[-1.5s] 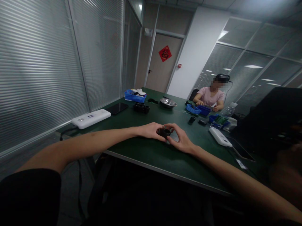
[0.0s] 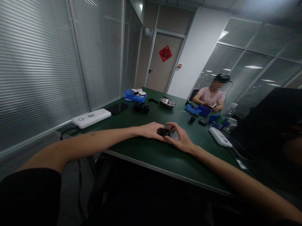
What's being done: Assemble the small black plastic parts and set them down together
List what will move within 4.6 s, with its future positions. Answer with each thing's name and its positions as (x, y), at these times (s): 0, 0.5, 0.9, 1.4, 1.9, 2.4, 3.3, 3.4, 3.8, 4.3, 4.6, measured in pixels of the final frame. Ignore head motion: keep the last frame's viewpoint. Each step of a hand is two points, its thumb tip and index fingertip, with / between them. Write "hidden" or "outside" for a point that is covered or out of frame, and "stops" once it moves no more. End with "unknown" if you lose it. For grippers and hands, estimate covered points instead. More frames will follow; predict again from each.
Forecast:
left hand: (166, 142)/(164, 135) (167, 142)/(165, 135) (166, 142)/(164, 135) (166, 142)/(164, 135) (166, 142)/(164, 135) (166, 142)/(164, 135) (166, 141)/(168, 132) (165, 141)/(168, 132) (165, 141)/(170, 132) (165, 141)/(169, 129) (165, 142)/(169, 132)

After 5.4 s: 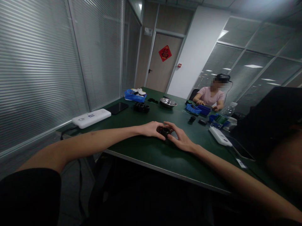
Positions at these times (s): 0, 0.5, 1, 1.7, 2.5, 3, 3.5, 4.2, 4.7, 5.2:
left hand: (165, 140)/(169, 132) (165, 141)/(168, 132) (165, 140)/(168, 133) (165, 140)/(168, 133) (165, 141)/(165, 133) (166, 141)/(164, 134) stops
right hand: (168, 135)/(165, 123) (170, 135)/(165, 124) (169, 135)/(164, 124) (167, 136)/(163, 125) (169, 136)/(163, 129) (170, 134)/(162, 129) (168, 136)/(162, 129) (170, 136)/(161, 130) stops

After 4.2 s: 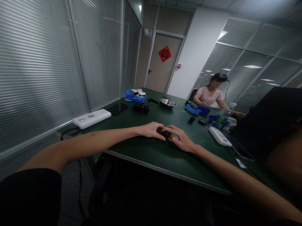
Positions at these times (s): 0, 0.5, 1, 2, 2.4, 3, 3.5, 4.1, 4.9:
left hand: (166, 141)/(162, 134) (167, 141)/(162, 134) (166, 141)/(163, 134) (166, 141)/(164, 134) (165, 141)/(164, 134) (166, 141)/(164, 134) (166, 141)/(164, 134) (166, 140)/(170, 131) (165, 141)/(168, 131)

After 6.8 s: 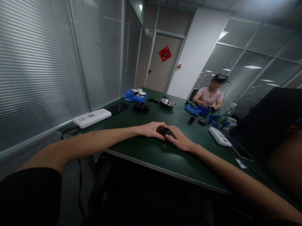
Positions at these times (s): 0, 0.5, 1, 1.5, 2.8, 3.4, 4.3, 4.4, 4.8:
right hand: (165, 136)/(162, 127) (169, 134)/(161, 131) (166, 136)/(162, 126) (165, 135)/(164, 122) (165, 136)/(165, 122) (168, 135)/(163, 125) (167, 136)/(163, 125) (167, 135)/(163, 126) (168, 135)/(163, 123)

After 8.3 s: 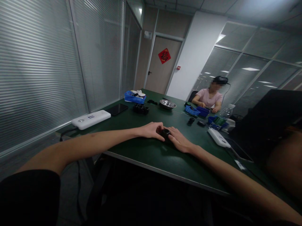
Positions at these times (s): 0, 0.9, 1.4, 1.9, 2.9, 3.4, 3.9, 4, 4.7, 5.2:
left hand: (165, 141)/(163, 132) (165, 141)/(166, 133) (165, 142)/(163, 132) (165, 141)/(170, 132) (165, 141)/(164, 131) (165, 141)/(169, 133) (165, 142)/(163, 133) (165, 142)/(163, 132) (166, 141)/(164, 132) (165, 141)/(165, 131)

